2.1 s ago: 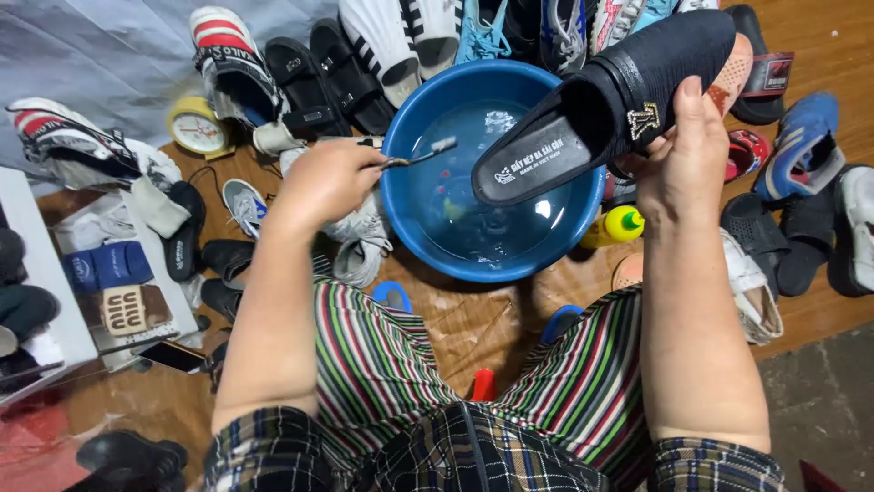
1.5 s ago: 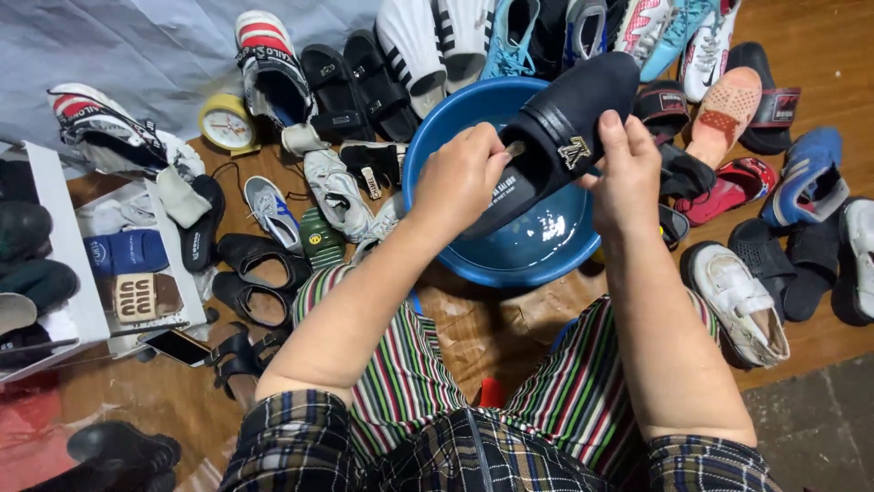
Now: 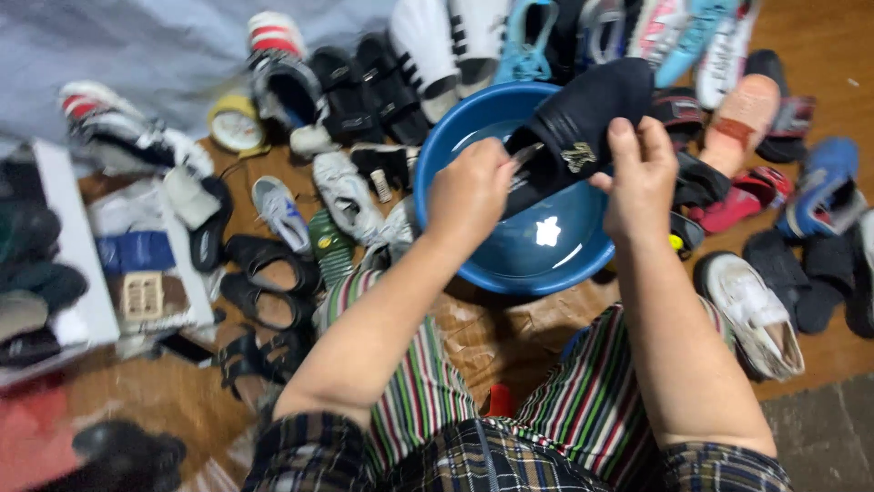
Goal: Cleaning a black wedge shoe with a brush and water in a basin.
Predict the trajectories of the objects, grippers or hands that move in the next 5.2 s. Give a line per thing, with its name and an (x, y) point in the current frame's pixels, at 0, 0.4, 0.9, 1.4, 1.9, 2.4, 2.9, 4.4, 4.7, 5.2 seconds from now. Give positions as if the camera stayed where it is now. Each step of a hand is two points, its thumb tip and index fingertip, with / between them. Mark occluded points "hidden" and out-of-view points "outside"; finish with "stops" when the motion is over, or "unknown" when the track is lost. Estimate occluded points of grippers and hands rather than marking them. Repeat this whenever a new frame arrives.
black slip-on shoe with gold emblem: (567, 134) (617, 107) (569, 114) (572, 110) (609, 102) (632, 96) (678, 86) (589, 118) (582, 123) (574, 125)
toothbrush: (523, 156) (542, 152) (528, 145) (541, 151) (518, 149) (494, 136) (506, 140) (544, 175) stops
left hand: (508, 165)/(498, 170) (516, 166)/(500, 165) (514, 154)/(499, 153) (530, 162)/(513, 156) (510, 161)/(499, 161) (473, 156)/(456, 159) (478, 161)/(462, 167) (523, 179)/(510, 189) stops
right hand: (623, 124)/(619, 122) (699, 96)/(679, 87) (639, 114)/(629, 102) (641, 110)/(641, 115) (679, 114)/(677, 109) (704, 109)/(695, 95) (756, 107)/(744, 89) (667, 114)/(656, 98) (660, 113)/(652, 96) (650, 112)/(639, 102)

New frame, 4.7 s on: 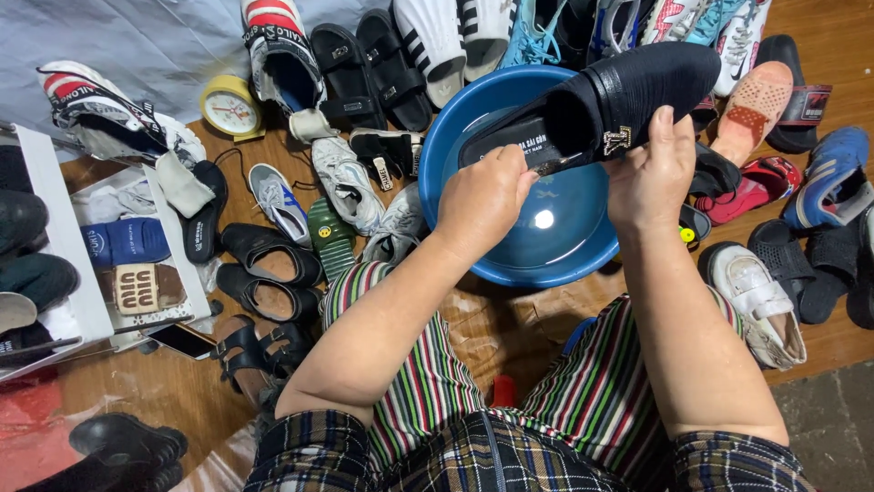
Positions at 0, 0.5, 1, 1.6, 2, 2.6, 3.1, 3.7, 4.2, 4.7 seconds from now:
black slip-on shoe with gold emblem: (590, 112) (583, 114) (575, 111) (606, 100) (612, 98) (624, 92) (644, 87) (678, 76) (694, 73) (672, 82)
toothbrush: (552, 165) (547, 162) (519, 130) (512, 125) (507, 127) (500, 127) (500, 125) (488, 124) (500, 140) (526, 159)
left hand: (528, 170)/(515, 180) (530, 166)/(516, 174) (506, 138)/(489, 148) (488, 139)/(471, 149) (482, 138)/(466, 155) (477, 140)/(460, 152) (475, 139)/(458, 153) (461, 142)/(445, 152) (469, 156)/(454, 163) (495, 170)/(478, 179)
right hand: (673, 103)/(664, 86) (664, 102)/(651, 91) (654, 103)/(642, 97) (694, 95)/(676, 92) (699, 100)/(677, 89) (719, 98)/(692, 91) (738, 96)/(705, 86) (774, 92)/(745, 76) (791, 94)/(764, 71) (763, 93)/(743, 72)

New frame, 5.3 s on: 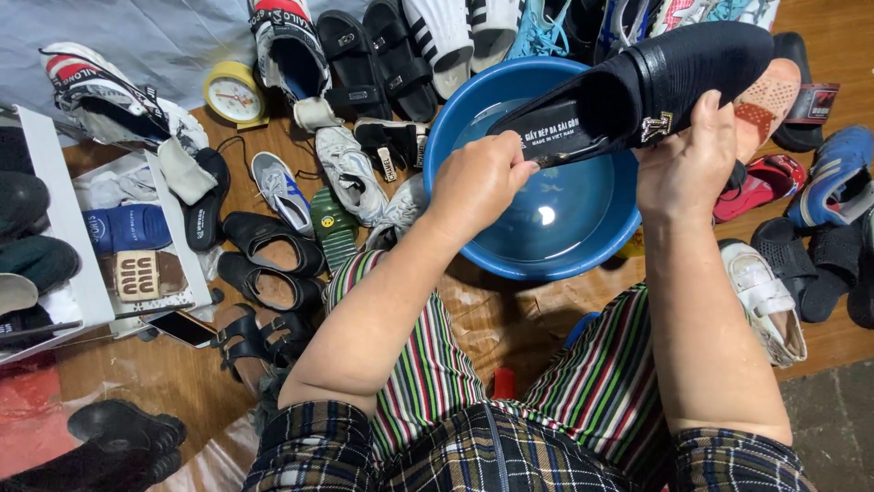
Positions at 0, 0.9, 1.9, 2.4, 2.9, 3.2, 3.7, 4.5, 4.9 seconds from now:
black slip-on shoe with gold emblem: (628, 93) (590, 109) (640, 88) (627, 98) (622, 99) (695, 69) (696, 73) (692, 111) (703, 95)
toothbrush: (549, 160) (556, 153) (511, 120) (542, 136) (551, 153) (505, 122) (510, 132) (494, 208) (472, 163)
left hand: (531, 164)/(510, 174) (531, 154)/(517, 168) (481, 137)/(461, 149) (522, 147)/(498, 158) (530, 157)/(509, 172) (478, 139)/(460, 156) (482, 147)/(461, 160) (482, 201)/(483, 204) (449, 193)/(450, 175)
right hand: (716, 97)/(698, 79) (669, 104)/(653, 93) (733, 95)/(711, 100) (715, 100)/(694, 106) (720, 95)/(696, 113) (787, 95)/(786, 69) (786, 92)/(810, 63) (795, 121)/(773, 123) (800, 118)/(775, 121)

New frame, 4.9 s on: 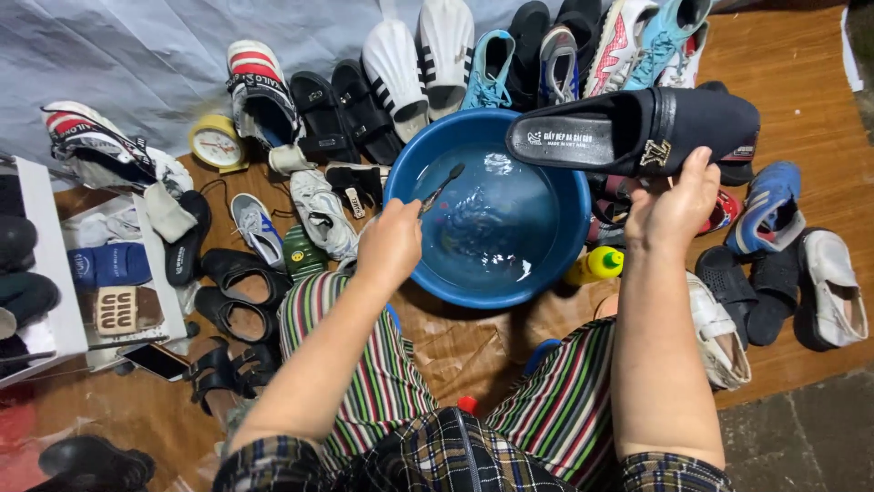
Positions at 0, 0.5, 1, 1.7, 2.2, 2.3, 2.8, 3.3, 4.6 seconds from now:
black slip-on shoe with gold emblem: (632, 133) (548, 142) (576, 137) (554, 158) (600, 137) (582, 149) (614, 135) (622, 135) (578, 141)
toothbrush: (434, 195) (513, 184) (508, 181) (515, 193) (502, 186) (526, 194) (524, 185) (517, 177) (502, 167)
left hand: (414, 223)/(416, 206) (491, 201)/(500, 191) (488, 193)/(488, 185) (494, 203)/(492, 200) (478, 198)/(480, 198) (503, 206)/(506, 205) (496, 203)/(498, 196) (485, 198)/(485, 189) (481, 185)/(478, 179)
right hand: (712, 151)/(695, 154) (620, 143)/(609, 157) (640, 143)/(671, 117) (612, 159)/(605, 167) (669, 153)/(661, 149) (658, 151)/(649, 160) (688, 154)/(673, 149) (697, 156)/(676, 148) (655, 151)/(640, 162)

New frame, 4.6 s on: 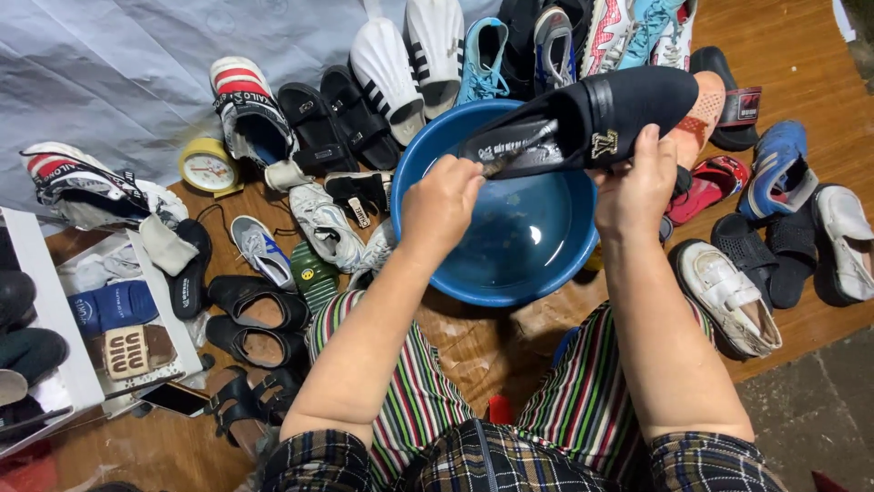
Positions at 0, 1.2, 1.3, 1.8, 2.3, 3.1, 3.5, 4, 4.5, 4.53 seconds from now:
black slip-on shoe with gold emblem: (578, 123) (589, 120) (592, 117) (578, 126) (513, 161) (540, 148) (599, 115) (565, 133) (595, 118) (588, 121)
toothbrush: (503, 159) (489, 168) (469, 149) (507, 181) (480, 162) (484, 164) (456, 178) (510, 177) (480, 179) (485, 180)
left hand: (482, 179)/(478, 173) (463, 179)/(467, 173) (446, 167)/(446, 166) (484, 194)/(486, 191) (476, 170)/(472, 164) (467, 178)/(463, 179) (428, 188)/(428, 195) (487, 192)/(486, 194) (455, 194)/(453, 193) (460, 194)/(458, 193)
right hand: (660, 125)/(645, 138) (674, 119)/(653, 131) (682, 111)/(661, 126) (657, 122)/(643, 134) (565, 149)/(556, 156) (603, 135)/(589, 143) (684, 119)/(669, 129) (640, 131)/(628, 139) (677, 123)/(665, 127) (666, 123)/(656, 128)

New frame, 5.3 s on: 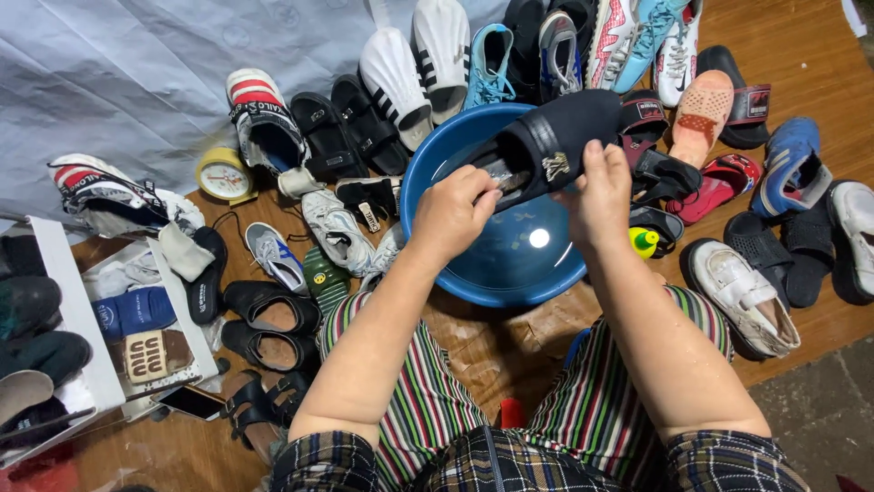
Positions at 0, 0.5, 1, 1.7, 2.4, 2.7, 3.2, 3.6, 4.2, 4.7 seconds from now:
black slip-on shoe with gold emblem: (537, 150) (602, 119) (606, 114) (602, 116) (622, 109) (564, 139) (541, 151) (523, 158) (593, 131) (605, 122)
toothbrush: (507, 184) (475, 183) (494, 169) (467, 167) (460, 171) (513, 192) (510, 183) (501, 176) (531, 185) (514, 185)
left hand: (495, 191)/(492, 195) (449, 194)/(446, 201) (472, 184)/(468, 183) (447, 185)/(445, 182) (437, 188)/(431, 195) (493, 203)/(490, 202) (492, 196)/(491, 194) (493, 185)/(489, 186) (509, 193)/(503, 189) (497, 197)/(494, 195)
right hand: (598, 145)/(588, 153) (686, 120)/(674, 128) (689, 117)/(674, 127) (681, 122)/(670, 130) (702, 118)/(692, 117) (637, 131)/(632, 138) (602, 140)/(591, 143) (578, 147)/(571, 152) (653, 136)/(626, 125) (679, 133)/(657, 118)

